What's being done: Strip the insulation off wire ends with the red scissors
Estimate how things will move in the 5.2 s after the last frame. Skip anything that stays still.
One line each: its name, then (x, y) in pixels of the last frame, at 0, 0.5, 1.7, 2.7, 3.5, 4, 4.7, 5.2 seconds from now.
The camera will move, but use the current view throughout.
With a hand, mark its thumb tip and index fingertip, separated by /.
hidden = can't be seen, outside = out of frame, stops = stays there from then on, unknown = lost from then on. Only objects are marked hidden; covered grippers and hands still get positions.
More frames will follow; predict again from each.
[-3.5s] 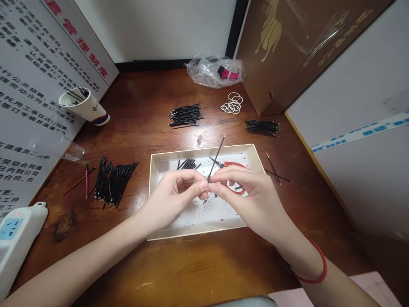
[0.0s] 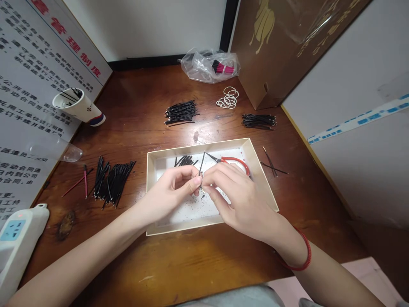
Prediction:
red-handled scissors: (226, 161) (226, 161) (226, 161) (225, 166) (231, 197) (227, 196) stops
short black insulated wire: (201, 167) (199, 163) (211, 161) (188, 154) (174, 153) stops
left hand: (212, 182)/(199, 190) (210, 178)/(199, 190) (211, 189)/(201, 201) (206, 170)/(200, 173) (194, 160)/(192, 159) (195, 161)/(192, 159) (194, 162)/(193, 161) (199, 165)/(198, 160)
right hand: (207, 183)/(204, 194) (209, 181)/(207, 192) (211, 178)/(208, 190) (230, 169)/(229, 172) (208, 206)/(226, 206) (205, 208)/(223, 208) (206, 201)/(222, 206) (209, 203)/(223, 206)

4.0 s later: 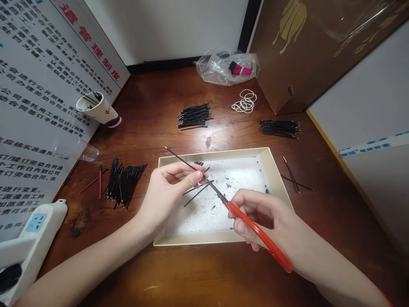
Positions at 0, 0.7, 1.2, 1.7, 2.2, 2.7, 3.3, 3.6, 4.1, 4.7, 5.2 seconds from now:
red-handled scissors: (244, 219) (243, 219) (243, 218) (247, 221) (245, 219) (248, 218) (238, 180) (242, 178) stops
short black insulated wire: (186, 162) (186, 162) (184, 164) (188, 164) (185, 168) (190, 163) (196, 169) (204, 171) (202, 184) (207, 182) (208, 183)
left hand: (208, 173)/(205, 171) (207, 174)/(206, 173) (212, 178)/(211, 172) (213, 182)/(213, 174) (213, 180)/(211, 173) (213, 180)/(208, 168) (217, 185)/(213, 173) (224, 200)/(211, 176) (219, 201)/(217, 185) (219, 197)/(214, 202) (229, 207)/(220, 209)
right hand: (217, 229)/(237, 228) (218, 220)/(235, 225) (222, 221)/(237, 225) (217, 226)/(239, 225) (217, 222)/(237, 223) (217, 223)/(237, 223) (242, 182)/(235, 185) (219, 194)/(214, 202) (222, 197)/(220, 207) (225, 196)/(223, 207) (225, 210)/(229, 219)

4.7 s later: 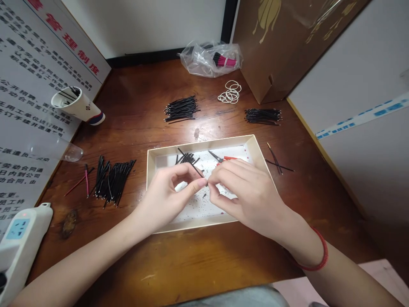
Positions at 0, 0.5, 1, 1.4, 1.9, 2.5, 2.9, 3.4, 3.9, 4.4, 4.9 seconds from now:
short black insulated wire: (195, 169) (195, 169) (189, 163) (193, 165) (195, 162) (203, 156) (209, 166) (205, 158) (218, 159) (208, 159) (205, 155)
left hand: (207, 182)/(203, 187) (215, 188)/(208, 192) (212, 185)/(202, 185) (216, 187)/(201, 189) (215, 185)/(204, 190) (217, 186)/(206, 187) (217, 200)/(207, 199) (211, 192)/(206, 190) (208, 183)/(209, 186) (211, 186)/(209, 187) (212, 189)/(207, 187)
right hand: (213, 179)/(212, 191) (213, 193)/(216, 199) (217, 180)/(222, 189) (214, 180)/(207, 188) (210, 179)/(211, 191) (211, 177)/(211, 188) (238, 155)/(234, 168) (216, 178)/(211, 183) (214, 176)/(206, 184) stops

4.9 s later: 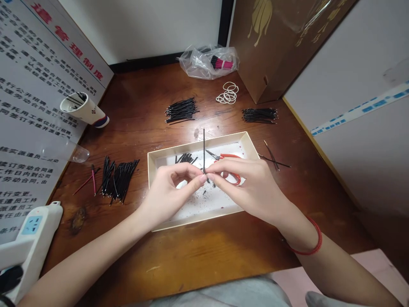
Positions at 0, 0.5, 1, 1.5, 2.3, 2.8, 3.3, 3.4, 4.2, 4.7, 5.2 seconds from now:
short black insulated wire: (204, 153) (209, 160) (209, 158) (204, 162) (204, 162) (209, 161) (207, 159) (204, 159) (186, 169) (198, 190) (199, 186)
left hand: (211, 183)/(206, 182) (212, 187)/(204, 189) (210, 186)/(203, 187) (211, 184)/(202, 187) (209, 181)/(201, 189) (206, 179)/(201, 188) (210, 181)/(203, 189) (213, 182)/(209, 187) (207, 175)/(208, 171) (218, 186)/(210, 188) (217, 182)/(208, 180)
right hand: (210, 174)/(206, 179) (211, 175)/(211, 186) (212, 172)/(211, 183) (211, 173)/(203, 180) (206, 174)/(206, 184) (207, 172)/(207, 182) (208, 171)/(209, 182) (212, 169)/(210, 181) (207, 174)/(205, 175) (217, 166)/(208, 178) (202, 172)/(205, 176)

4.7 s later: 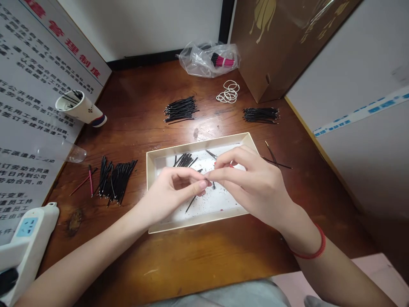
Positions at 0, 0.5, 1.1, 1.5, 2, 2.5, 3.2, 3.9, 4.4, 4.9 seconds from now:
short black insulated wire: (197, 194) (198, 190) (198, 188) (202, 182) (196, 194) (195, 200) (193, 182) (193, 185) (193, 208) (199, 189)
left hand: (218, 189)/(209, 191) (216, 185)/(207, 183) (211, 182)/(203, 184) (203, 181)/(204, 186) (212, 189)/(207, 189) (213, 185)/(204, 193) (199, 177)/(201, 182) (203, 185)/(207, 191) (213, 197)/(208, 201) (215, 186)/(210, 188)
right hand: (217, 169)/(207, 181) (201, 175)/(204, 179) (206, 178)/(205, 183) (208, 180)/(206, 188) (203, 180)/(205, 187) (200, 189)/(207, 187) (203, 177)/(202, 180) (209, 184)/(208, 190) (206, 192)/(215, 192) (207, 183)/(204, 182)

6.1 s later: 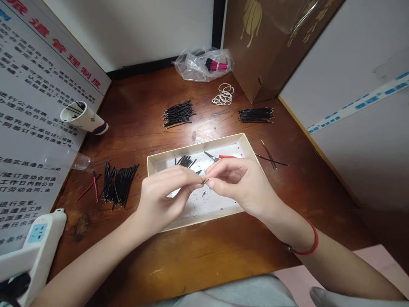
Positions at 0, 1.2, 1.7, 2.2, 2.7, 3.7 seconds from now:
short black insulated wire: (204, 182) (208, 165) (205, 164) (206, 179) (199, 192) (199, 171)
left hand: (199, 181)/(208, 191) (196, 185)/(192, 202) (196, 186)/(192, 201) (203, 182)/(204, 176) (209, 182)/(202, 186) (196, 173)/(203, 182)
right hand: (200, 186)/(204, 185) (206, 180)/(203, 189) (207, 178)/(206, 189) (203, 176)/(206, 182) (209, 175)/(203, 179) (205, 168)/(203, 176)

